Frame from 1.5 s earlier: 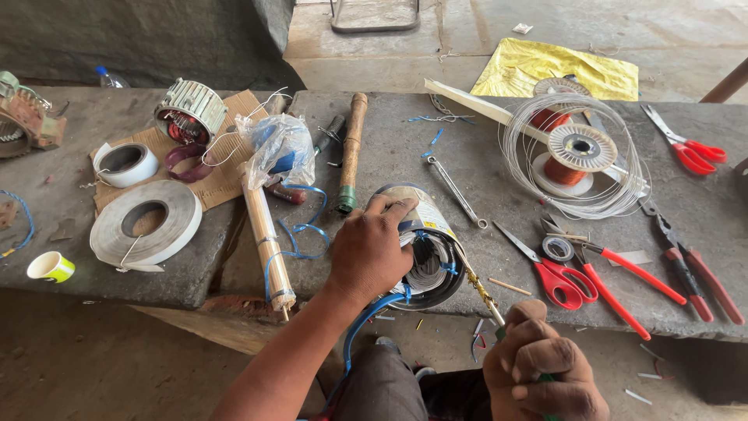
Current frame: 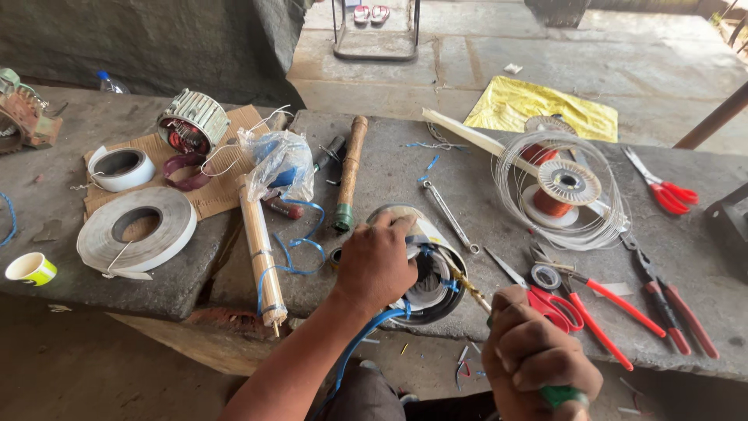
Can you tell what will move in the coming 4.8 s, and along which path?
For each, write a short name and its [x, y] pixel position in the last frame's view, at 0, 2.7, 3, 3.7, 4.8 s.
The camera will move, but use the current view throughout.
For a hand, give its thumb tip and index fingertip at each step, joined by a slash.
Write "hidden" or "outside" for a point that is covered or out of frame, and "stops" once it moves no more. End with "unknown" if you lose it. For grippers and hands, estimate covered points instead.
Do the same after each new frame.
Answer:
cylindrical steel motor stator with white windings and blue cable: [421, 269] hidden [462, 251] [450, 250] [448, 262]
green-handled screwdriver: [505, 330] hidden hidden [508, 261] [486, 276]

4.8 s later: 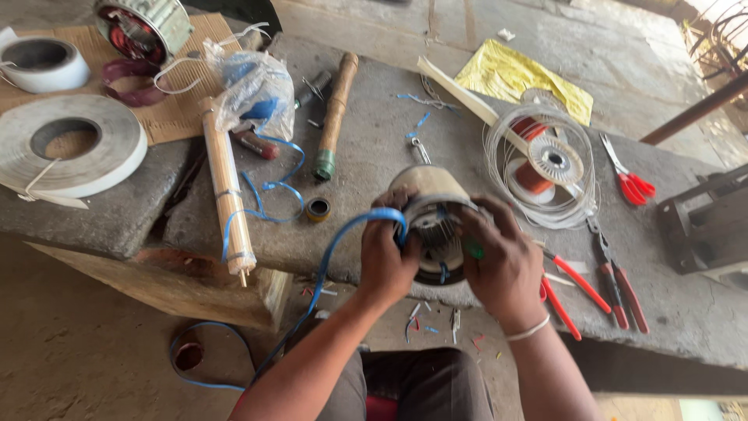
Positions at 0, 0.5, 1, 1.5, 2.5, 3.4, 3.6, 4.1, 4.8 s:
cylindrical steel motor stator with white windings and blue cable: [432, 227] [441, 203] [420, 200] [418, 230] [450, 257] [434, 232] [429, 229] stops
green-handled screwdriver: [472, 246] [553, 217] [502, 217] stops
left hand: [412, 232]/[408, 190] [410, 197]/[410, 156] [398, 201]/[383, 157] [353, 263]/[388, 211] [372, 212]/[377, 206] [413, 231]/[408, 172] [414, 234]/[409, 172] [419, 210]/[430, 189] [410, 205]/[437, 194]
right hand: [461, 230]/[454, 205] [567, 199]/[567, 187] [477, 169]/[447, 179] [461, 206]/[442, 192] [537, 284]/[505, 233] [454, 244]/[466, 198] [436, 229]/[466, 200] [447, 227]/[471, 188] [446, 230]/[467, 193]

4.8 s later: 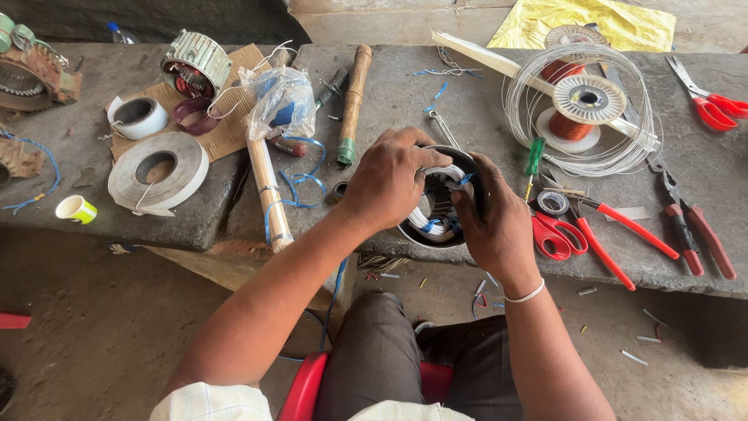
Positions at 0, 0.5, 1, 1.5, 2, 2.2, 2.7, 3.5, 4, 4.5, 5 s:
cylindrical steel motor stator with white windings and blue cable: [438, 196] [444, 201] [437, 207] [439, 209] [443, 204] [442, 205] [442, 212] [429, 222] [432, 236] [415, 235] [421, 223]
green-handled screwdriver: [531, 175] [531, 175] [531, 175] [531, 175] [531, 175] [531, 175] [531, 175] [531, 175] [532, 175] [533, 161] [546, 208]
left hand: [422, 176]/[446, 161] [449, 170]/[457, 169] [422, 174]/[431, 162] [425, 176]/[450, 168] [434, 166]/[439, 156] [431, 160]/[443, 146] [435, 180]/[454, 178] [409, 237]/[390, 184] [414, 248]/[398, 195] [396, 254]/[375, 201] [402, 233]/[384, 180]
right hand: [456, 193]/[472, 154] [461, 207]/[482, 157] [455, 203]/[469, 165] [457, 206]/[469, 171] [456, 198]/[463, 167] [457, 194]/[468, 162] [460, 181]/[445, 170] [457, 198]/[454, 177] [508, 189]/[540, 171] [533, 175]/[533, 180] [548, 210]/[525, 200]

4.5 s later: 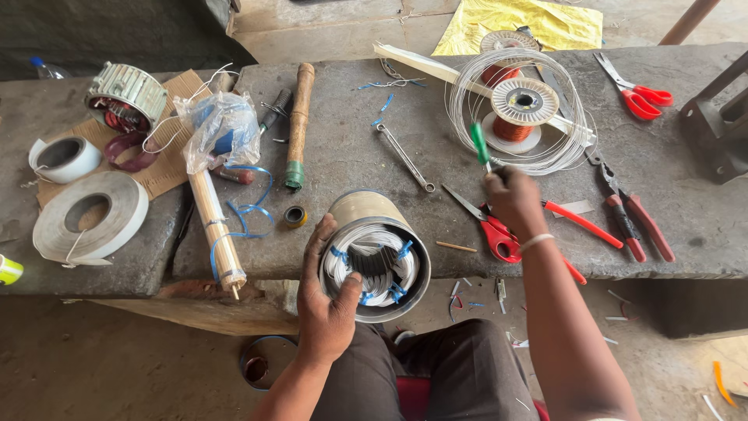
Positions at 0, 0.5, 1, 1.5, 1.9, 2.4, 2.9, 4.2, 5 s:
cylindrical steel motor stator with white windings and blue cable: [373, 255] [377, 242] [396, 245] [403, 240] [408, 242] [410, 249] [408, 244] [408, 239] [414, 230]
green-handled screwdriver: [486, 164] [497, 213] [581, 275] [580, 323] [520, 320] [516, 340] [524, 335] [425, 288] [470, 296]
left hand: [356, 276]/[328, 224] [360, 254]/[335, 201] [381, 226]/[373, 185] [392, 214]/[383, 181] [404, 217]/[397, 181] [430, 216]/[436, 197] [414, 204]/[427, 191] [425, 190]/[432, 185] [417, 188]/[429, 174]
right hand: [487, 177]/[489, 181] [499, 215]/[477, 207] [658, 286]/[593, 274] [629, 363]/[622, 369] [580, 383]/[540, 344] [574, 388]/[535, 357] [565, 378]/[544, 367] [386, 291]/[406, 288] [453, 286]/[460, 305]

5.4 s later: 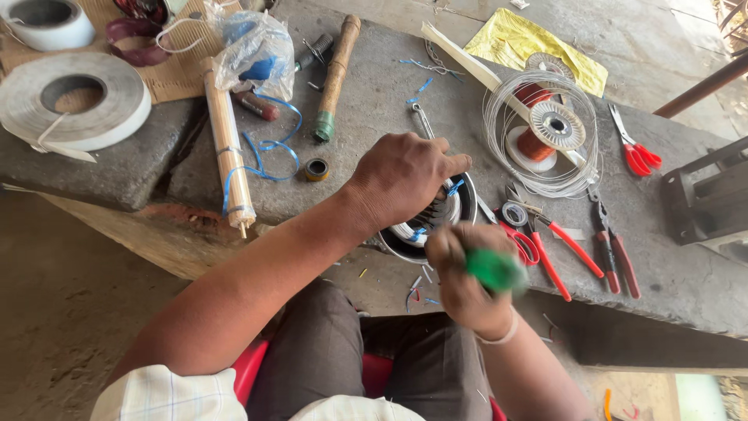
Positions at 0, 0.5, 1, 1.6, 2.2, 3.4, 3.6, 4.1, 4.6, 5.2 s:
cylindrical steel motor stator with white windings and blue cable: [425, 215] [421, 219] [423, 230] [410, 230] [407, 233] [418, 231] [423, 226] [425, 222] [429, 216] [426, 225]
green-handled screwdriver: [477, 260] [492, 265] [532, 261] [485, 259] [521, 206] [553, 292] [553, 290] [536, 341] [524, 317] [492, 197]
left hand: [441, 173]/[457, 167] [444, 177]/[458, 173] [449, 188]/[463, 187] [432, 188]/[456, 184] [430, 198]/[453, 190] [443, 187]/[455, 184] [444, 181]/[454, 179] [446, 180]/[462, 175] [446, 180]/[458, 168] [446, 226]/[413, 139]
right hand: [447, 258]/[463, 271] [460, 245]/[460, 277] [493, 229]/[491, 233] [447, 255]/[455, 255] [484, 205]/[469, 215] [531, 295]/[537, 303] [538, 288]/[528, 303] [516, 324]/[519, 340] [496, 280]/[490, 271] [458, 186]/[457, 177]

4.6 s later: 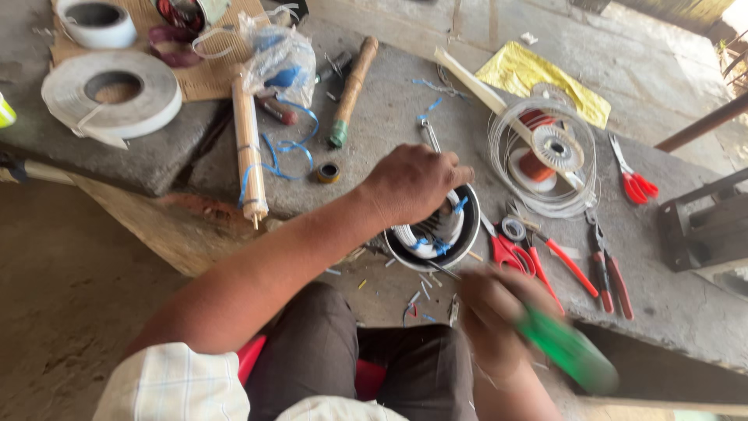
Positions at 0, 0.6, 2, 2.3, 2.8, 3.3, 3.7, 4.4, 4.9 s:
cylindrical steel motor stator with white windings and blue cable: [431, 222] [428, 229] [430, 237] [432, 241] [430, 237] stops
green-handled screwdriver: [517, 318] [492, 208] [588, 299] [549, 298] [544, 303] [565, 219] [534, 290] [541, 281] [518, 300]
left hand: [450, 189]/[462, 178] [447, 228]/[422, 144] [419, 244]/[409, 192] [422, 249]/[418, 200] [421, 241]/[428, 200] [418, 240]/[431, 197] [415, 236]/[426, 193] [421, 242]/[435, 198] [411, 240]/[424, 198]
right hand: [492, 280]/[487, 273] [461, 195]/[460, 187] [655, 294]/[684, 260] [609, 344]/[588, 308] [583, 322]/[535, 299] [582, 178]/[543, 219] [564, 292]/[523, 284] [553, 250]/[526, 275] [538, 302]/[511, 305]

